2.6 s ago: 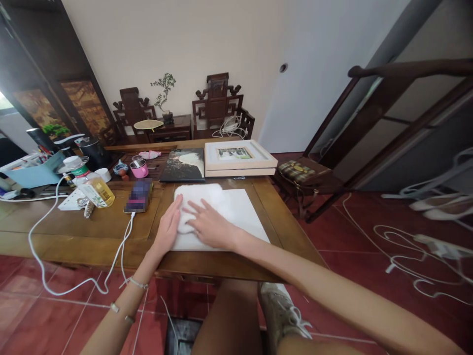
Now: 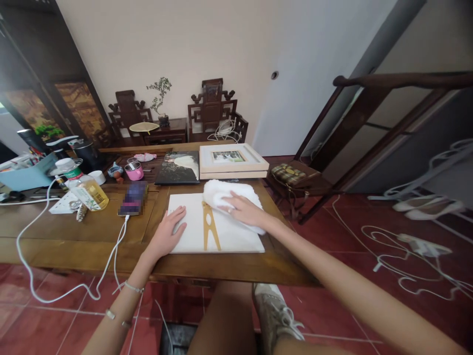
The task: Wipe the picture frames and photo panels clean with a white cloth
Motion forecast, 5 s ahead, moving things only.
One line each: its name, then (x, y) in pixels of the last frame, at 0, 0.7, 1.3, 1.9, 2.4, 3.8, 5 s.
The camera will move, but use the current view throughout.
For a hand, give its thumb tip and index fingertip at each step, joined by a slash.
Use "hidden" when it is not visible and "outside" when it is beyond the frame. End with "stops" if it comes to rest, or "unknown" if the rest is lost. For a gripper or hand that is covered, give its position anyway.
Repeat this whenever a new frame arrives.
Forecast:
white cloth: (232, 202) (228, 227) (222, 234) (212, 195) (216, 233) (193, 194) (240, 202)
right hand: (223, 209)/(215, 208) (227, 249)/(213, 251) (217, 267)/(205, 261) (202, 213)/(196, 208) (218, 259)/(205, 259) (178, 199)/(176, 199) (228, 217)/(222, 215)

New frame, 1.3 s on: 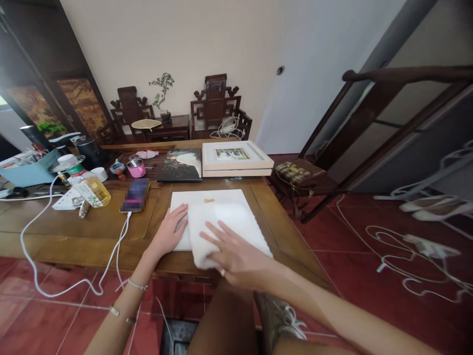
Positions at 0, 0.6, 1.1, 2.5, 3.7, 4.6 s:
white cloth: (225, 232) (215, 193) (219, 231) (196, 192) (243, 200) (223, 209)
right hand: (219, 265)/(207, 259) (205, 211)/(198, 206) (221, 258)/(208, 257) (180, 196)/(179, 196) (232, 215)/(225, 213) (214, 235)/(202, 230)

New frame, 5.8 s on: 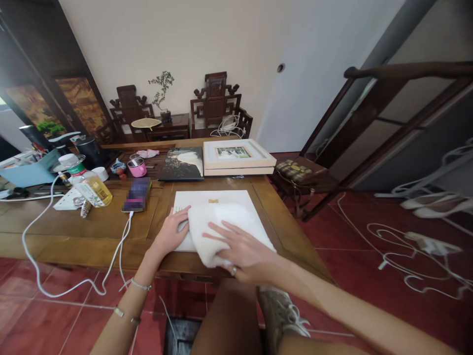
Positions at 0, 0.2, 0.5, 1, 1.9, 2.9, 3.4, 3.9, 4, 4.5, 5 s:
white cloth: (225, 231) (227, 201) (202, 205) (226, 198) (263, 229) (270, 250) (239, 202) (229, 210) (221, 197) (223, 239) (215, 205)
left hand: (192, 223)/(200, 217) (191, 221)/(195, 207) (182, 214)/(183, 194) (191, 221)/(194, 208) (188, 217)/(191, 206) (186, 218)/(191, 205) (186, 218)/(191, 206) (186, 219)/(189, 206) (186, 218)/(190, 206) (185, 219)/(191, 206) (184, 213)/(187, 202)
right hand: (223, 262)/(212, 258) (212, 220)/(204, 215) (192, 233)/(186, 226) (206, 210)/(205, 209) (257, 252)/(249, 256) (271, 278)/(262, 282) (223, 205)/(218, 208) (216, 231)/(210, 229) (208, 215)/(204, 213) (208, 273)/(202, 267) (196, 225)/(193, 220)

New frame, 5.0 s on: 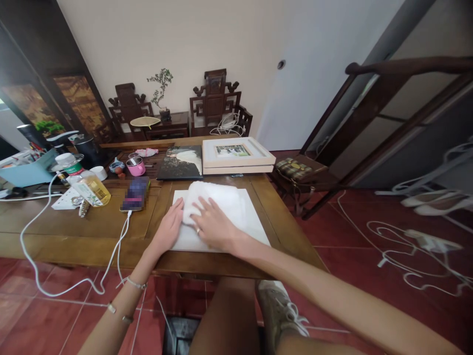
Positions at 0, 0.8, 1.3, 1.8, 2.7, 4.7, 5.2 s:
white cloth: (214, 204) (199, 192) (255, 196) (259, 222) (268, 220) (270, 190) (251, 206)
white photo panel with couple close-up: (217, 220) (217, 220) (217, 220) (217, 220) (216, 220) (206, 253) (172, 243)
left hand: (182, 212)/(186, 201) (186, 214)/(188, 205) (187, 215)/(189, 205) (186, 216)/(190, 205) (179, 213)/(175, 206) (187, 285)/(185, 256) (164, 267)/(158, 247)
right hand: (195, 224)/(191, 219) (181, 196)/(183, 200) (242, 200)/(237, 201) (249, 235)/(239, 231) (259, 222)/(263, 235) (280, 170)/(259, 174) (255, 223)/(232, 222)

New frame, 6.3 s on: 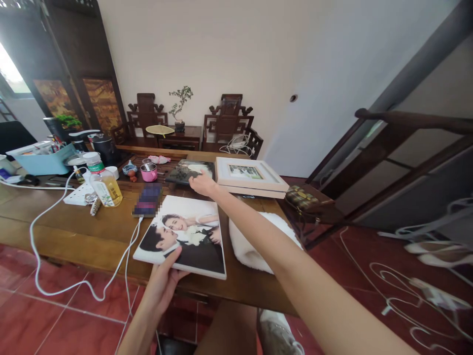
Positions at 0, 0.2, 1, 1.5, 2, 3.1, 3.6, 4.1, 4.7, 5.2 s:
white cloth: (262, 242) (262, 242) (262, 242) (262, 242) (262, 242) (274, 237) (284, 217) (278, 219) (265, 220) (262, 209)
white photo panel with couple close-up: (186, 233) (185, 224) (190, 185) (194, 176) (199, 175) stops
dark photo panel with bride in gown: (190, 175) (185, 166) (190, 158) (197, 161) (192, 168) (182, 196) (206, 223) (229, 251) (230, 236) (229, 237)
left hand: (182, 247)/(175, 233) (183, 238)/(178, 224) (192, 198)/(186, 194) (197, 187)/(194, 189) (196, 177)/(194, 177) (142, 205)/(144, 190) unknown
right hand: (195, 184)/(191, 180) (198, 172)/(193, 169) (209, 158)/(203, 156) (207, 165)/(201, 162) (203, 173)/(199, 171) (265, 252)/(249, 230) (301, 237)/(288, 237) (298, 237)/(276, 224) (279, 244)/(247, 229) (274, 229)/(244, 216)

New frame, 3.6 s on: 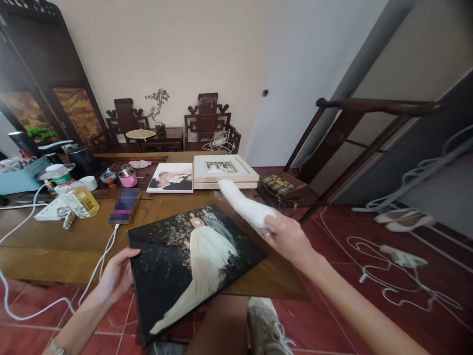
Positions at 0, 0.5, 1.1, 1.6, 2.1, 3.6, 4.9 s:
white cloth: (248, 207) (244, 210) (235, 212) (233, 202) (236, 186) (244, 241) (238, 203)
dark photo panel with bride in gown: (178, 224) (202, 246) (205, 232) stops
right hand: (263, 224)/(253, 225) (261, 224)/(242, 214) (248, 232)/(220, 223) (245, 219)/(219, 211) (241, 201)/(226, 199) (256, 275)/(233, 272) (235, 219)/(222, 210)

